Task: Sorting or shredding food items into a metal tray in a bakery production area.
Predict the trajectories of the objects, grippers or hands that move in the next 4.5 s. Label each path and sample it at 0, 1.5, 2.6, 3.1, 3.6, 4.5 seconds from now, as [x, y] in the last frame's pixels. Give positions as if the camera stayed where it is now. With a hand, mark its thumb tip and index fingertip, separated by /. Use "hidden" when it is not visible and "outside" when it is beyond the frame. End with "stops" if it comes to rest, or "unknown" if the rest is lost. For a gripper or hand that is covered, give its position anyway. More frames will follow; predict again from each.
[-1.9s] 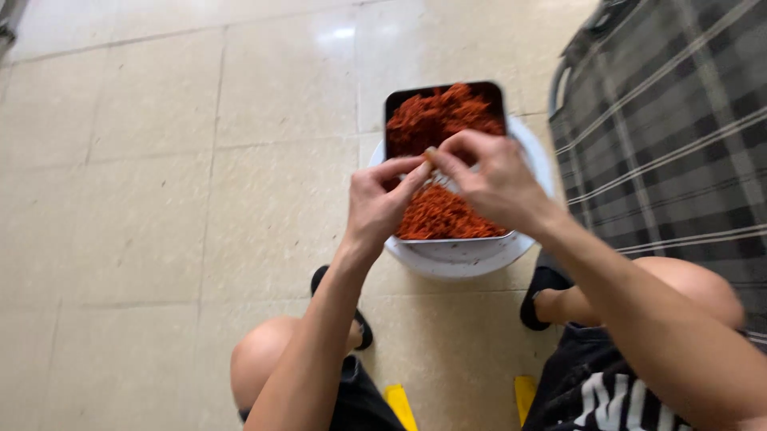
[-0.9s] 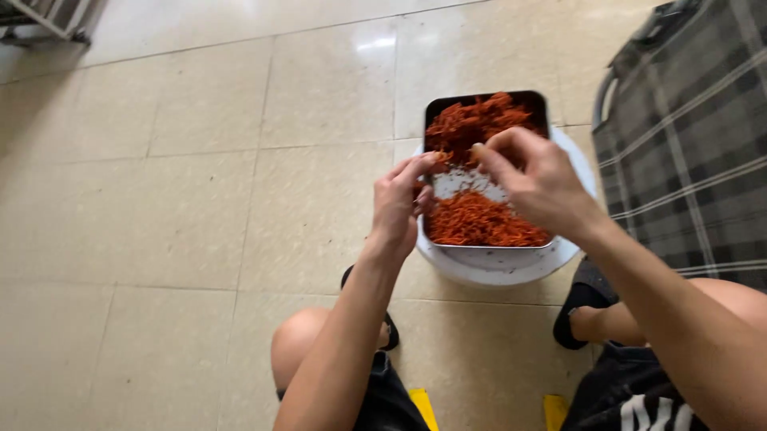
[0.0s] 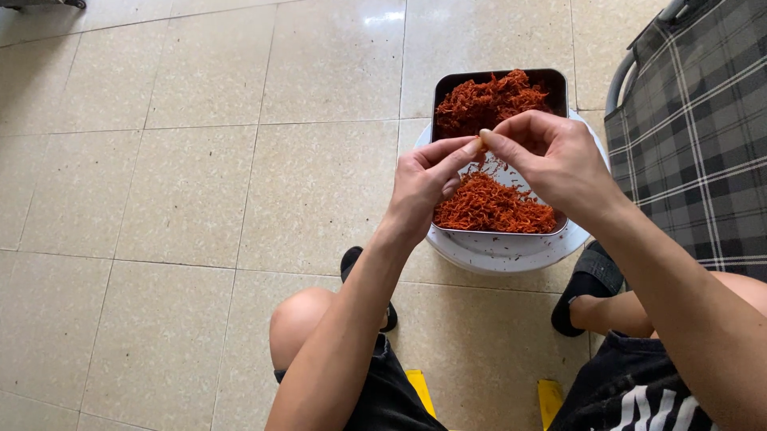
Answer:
small clump of red shredded food: [481, 145] [479, 145] [466, 150] [477, 151] stops
left hand: [470, 147]/[480, 139] [466, 150]/[477, 146] [458, 153]/[459, 147] [473, 160]/[478, 153] [473, 160]/[477, 151] [480, 165]/[480, 155]
right hand: [493, 141]/[494, 142] [497, 135]/[502, 133] [508, 133]/[511, 130] [486, 153]/[492, 152] [485, 154]/[488, 156] [487, 149]/[480, 160]

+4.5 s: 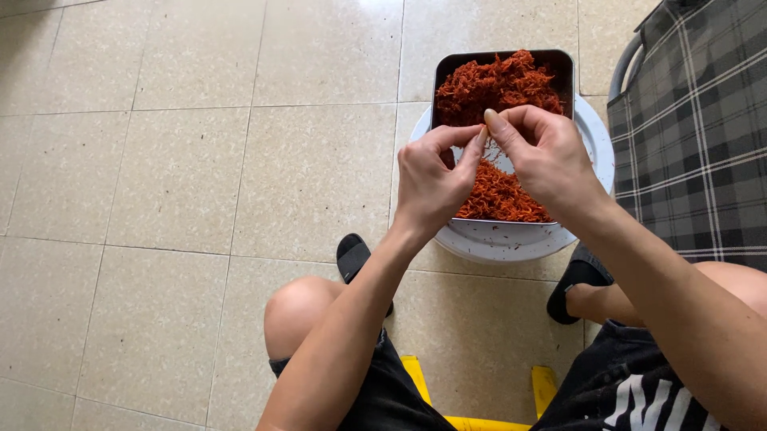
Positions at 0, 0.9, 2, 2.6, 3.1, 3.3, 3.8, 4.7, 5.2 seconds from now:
small clump of red shredded food: [487, 126] [491, 120] [480, 119] [482, 134] [436, 155] [440, 147] [471, 139] [487, 123] [492, 117]
left hand: [485, 138]/[485, 127] [486, 135]/[488, 120] [473, 130]/[475, 120] [475, 139]/[465, 140] [449, 116]/[463, 121] [437, 110]/[459, 114] [442, 113]/[473, 108] [482, 134]/[492, 118] [466, 127]/[475, 119]
right hand: [492, 121]/[484, 133] [497, 116]/[487, 132] [505, 119]/[497, 110] [500, 145]/[498, 136] [497, 163]/[500, 150] [489, 159]/[503, 156] [476, 145]/[483, 133] [491, 119]/[494, 127] [498, 111]/[499, 125]

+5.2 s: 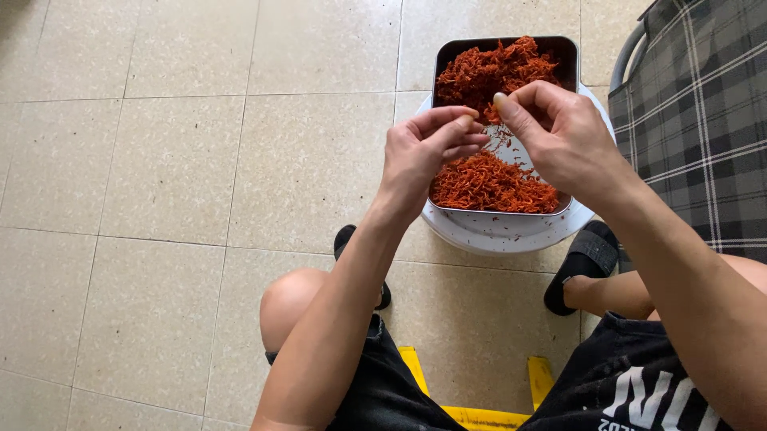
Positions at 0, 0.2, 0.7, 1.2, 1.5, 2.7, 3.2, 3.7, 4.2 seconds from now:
small clump of red shredded food: [493, 113] [488, 116] [468, 112] [490, 116] [477, 111] [486, 112] [491, 115] [489, 118] [468, 106]
left hand: [467, 122]/[476, 114] [474, 127]/[484, 114] [450, 115]/[460, 106] [467, 119]/[481, 113] [459, 114]/[470, 105] [471, 116]/[493, 114] [480, 123]/[492, 116] [478, 124]/[488, 114] [455, 111]/[465, 102]
right hand: [499, 106]/[500, 120] [497, 110]/[495, 121] [505, 108]/[498, 119] [499, 112]/[495, 124] [502, 124]/[507, 116] [499, 111]/[495, 113] [508, 101]/[497, 112] [497, 114]/[490, 127] [502, 118]/[496, 120]

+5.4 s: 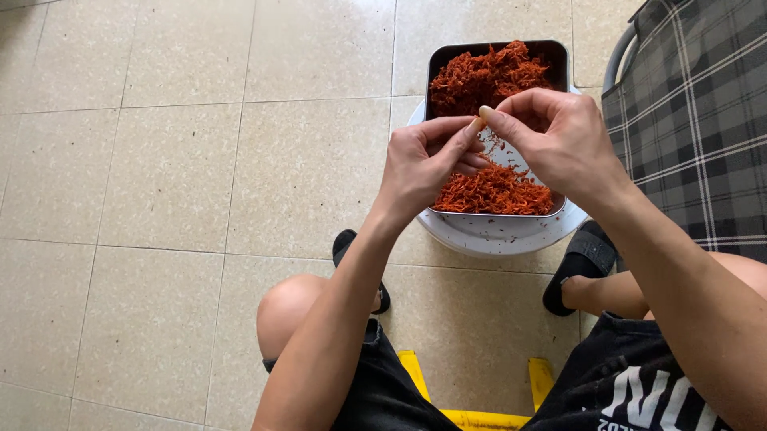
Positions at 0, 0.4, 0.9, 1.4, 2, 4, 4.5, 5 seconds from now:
small clump of red shredded food: [481, 121] [482, 122] [479, 119] [478, 133] [477, 156] [480, 84] [490, 75] [476, 90]
left hand: [475, 128]/[482, 119] [471, 130]/[485, 128] [462, 119]/[471, 115] [467, 131]/[469, 131] [468, 161]/[467, 164] [478, 72]/[484, 69] [478, 69]/[487, 64] [466, 79]/[467, 88]
right hand: [487, 119]/[494, 120] [488, 117]/[491, 120] [492, 113]/[490, 125] [491, 130]/[506, 140] [493, 164]/[507, 161] unknown

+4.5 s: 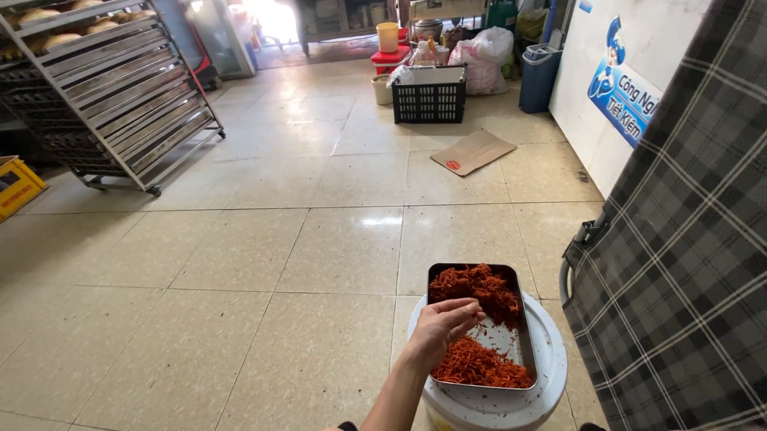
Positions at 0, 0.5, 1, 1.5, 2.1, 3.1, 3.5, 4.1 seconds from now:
left hand: [469, 305]/[475, 303] [462, 310]/[462, 316] [460, 300]/[460, 307] [462, 299]/[466, 310] [473, 306]/[481, 306] [475, 310]/[480, 307] [472, 309]/[478, 305] [466, 307]/[468, 306]
right hand: [683, 336]/[649, 328] [464, 327]/[470, 309] [480, 311]/[480, 314] [490, 309]/[486, 306] [485, 294]/[479, 304] [487, 291]/[484, 306] [481, 298]/[478, 311] [487, 304]/[485, 316]

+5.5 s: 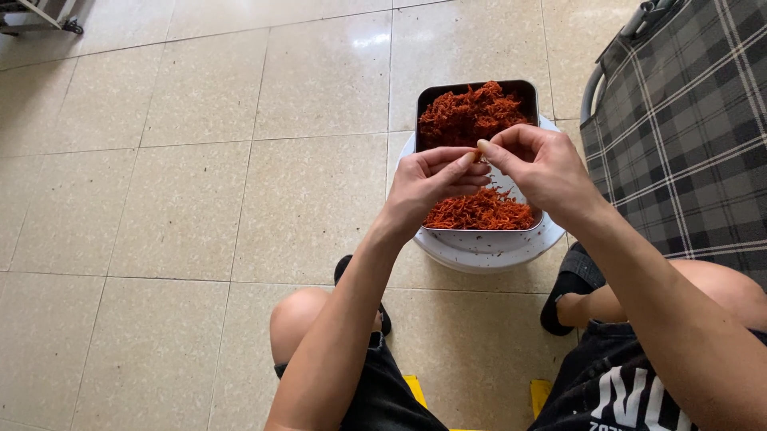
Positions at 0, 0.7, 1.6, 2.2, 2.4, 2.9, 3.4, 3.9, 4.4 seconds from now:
left hand: [466, 156]/[480, 153] [468, 158]/[482, 152] [461, 146]/[468, 153] [464, 156]/[474, 155] [455, 152]/[465, 152] [465, 165]/[461, 167] [456, 142]/[476, 148] [456, 142]/[473, 151] [462, 146]/[476, 153]
right hand: [485, 148]/[486, 157] [482, 152]/[487, 156] [493, 140]/[489, 153] [486, 147]/[486, 157] [490, 149]/[488, 156] [483, 160]/[484, 162] [480, 152]/[477, 159] [489, 144]/[470, 149] [477, 152]/[476, 149]

